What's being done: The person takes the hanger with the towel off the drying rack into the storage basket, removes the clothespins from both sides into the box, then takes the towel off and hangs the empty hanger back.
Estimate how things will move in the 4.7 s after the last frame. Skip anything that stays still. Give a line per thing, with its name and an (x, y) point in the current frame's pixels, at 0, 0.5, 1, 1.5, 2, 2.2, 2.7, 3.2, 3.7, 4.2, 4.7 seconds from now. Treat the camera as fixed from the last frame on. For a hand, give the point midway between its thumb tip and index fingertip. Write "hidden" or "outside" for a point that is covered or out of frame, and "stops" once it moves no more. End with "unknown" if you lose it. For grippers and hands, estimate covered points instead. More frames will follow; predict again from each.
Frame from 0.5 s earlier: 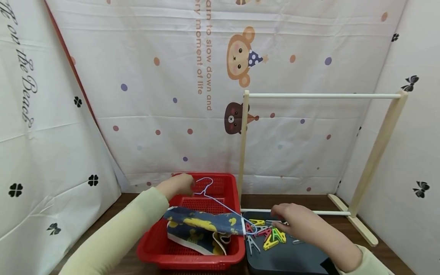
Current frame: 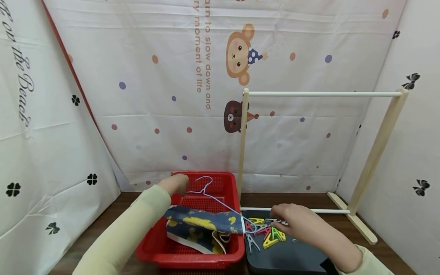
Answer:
light blue wire hanger: (207, 201) (205, 199) (198, 192) (191, 186) (191, 179) (192, 180) (197, 173) (201, 170) (204, 168) (203, 175) (220, 179)
blue and yellow patterned towel: (203, 227) (202, 226) (201, 227) (200, 225) (200, 222) (200, 223) (203, 219) (204, 219) (206, 211) (200, 187) (187, 187)
left hand: (184, 196) (183, 192) (176, 184) (170, 181) (172, 172) (174, 173) (192, 175) (202, 198) (200, 179) (184, 144) (170, 130)
right hand: (273, 229) (272, 227) (263, 214) (246, 198) (233, 188) (236, 189) (241, 183) (245, 182) (245, 185) (245, 190) (261, 193)

